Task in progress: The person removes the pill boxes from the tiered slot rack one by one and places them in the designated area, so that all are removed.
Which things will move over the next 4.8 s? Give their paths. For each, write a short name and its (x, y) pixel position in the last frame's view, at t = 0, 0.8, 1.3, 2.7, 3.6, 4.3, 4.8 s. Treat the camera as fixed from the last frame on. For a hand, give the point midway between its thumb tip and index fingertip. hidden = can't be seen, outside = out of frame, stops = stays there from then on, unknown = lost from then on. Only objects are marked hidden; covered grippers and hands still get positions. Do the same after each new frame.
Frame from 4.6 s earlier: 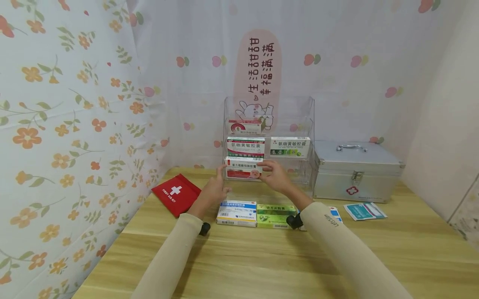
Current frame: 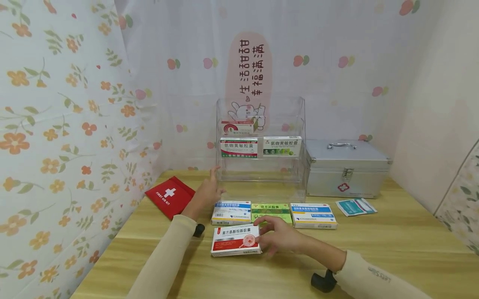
right hand: (257, 233) (251, 235) (250, 235) (275, 211) (296, 170) (294, 148) (288, 147)

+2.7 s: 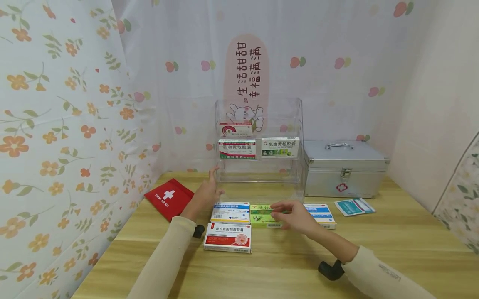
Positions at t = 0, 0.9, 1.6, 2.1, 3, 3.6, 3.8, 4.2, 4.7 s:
white and green pill box: (280, 148) (280, 148) (280, 148) (278, 147) (273, 147) (279, 133) (279, 136) (276, 151) (279, 166)
right hand: (274, 212) (294, 170) (292, 149) (286, 148) (288, 149) (294, 134) (295, 136) (295, 149) (297, 165)

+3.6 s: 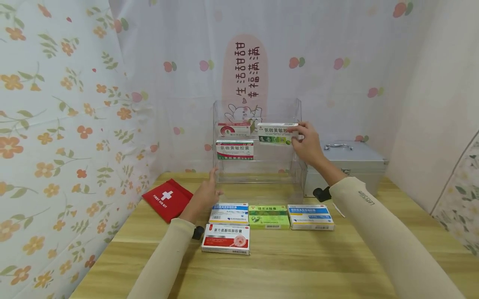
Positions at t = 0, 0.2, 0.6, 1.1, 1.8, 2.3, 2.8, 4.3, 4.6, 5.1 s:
white and green pill box: (278, 134) (278, 137) (275, 151) (278, 167) (276, 192) (278, 209) (277, 228) (273, 238) stops
right hand: (293, 135) (294, 136) (294, 149) (296, 165) (295, 188) (295, 204) (293, 219) (291, 226) (291, 212) (285, 196)

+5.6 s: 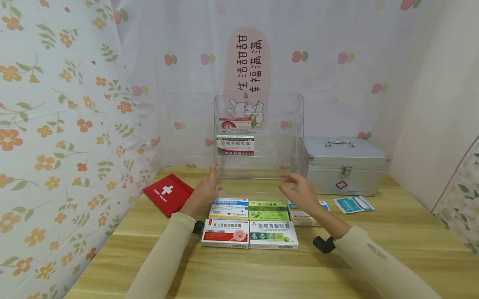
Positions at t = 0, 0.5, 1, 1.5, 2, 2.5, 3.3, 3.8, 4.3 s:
white pill box with magenta and green bands: (236, 145) (236, 145) (236, 145) (236, 145) (236, 145) (235, 145) (244, 139) (250, 147) (257, 160)
right hand: (282, 182) (272, 169) (263, 159) (256, 150) (250, 149) (248, 149) (258, 140) (266, 144) (274, 158)

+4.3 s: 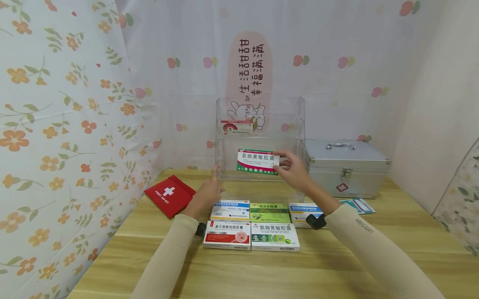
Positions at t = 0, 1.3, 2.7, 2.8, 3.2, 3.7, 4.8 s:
white pill box with magenta and green bands: (258, 162) (276, 191) (305, 215) (308, 217) (315, 224) (324, 228) (324, 237)
right hand: (276, 160) (295, 186) (325, 208) (328, 209) (335, 215) (346, 219) (344, 232)

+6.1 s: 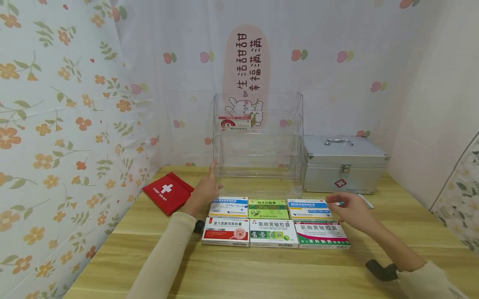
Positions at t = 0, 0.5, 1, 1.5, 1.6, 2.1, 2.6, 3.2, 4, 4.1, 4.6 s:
small white pill box with red swirl: (235, 124) (235, 124) (235, 124) (235, 124) (235, 124) (235, 124) (235, 124) (235, 124) (234, 123) (235, 122) (246, 118)
right hand: (330, 204) (315, 187) (299, 170) (290, 153) (287, 151) (275, 144) (263, 137) (255, 131) (250, 129) (250, 127) (259, 118)

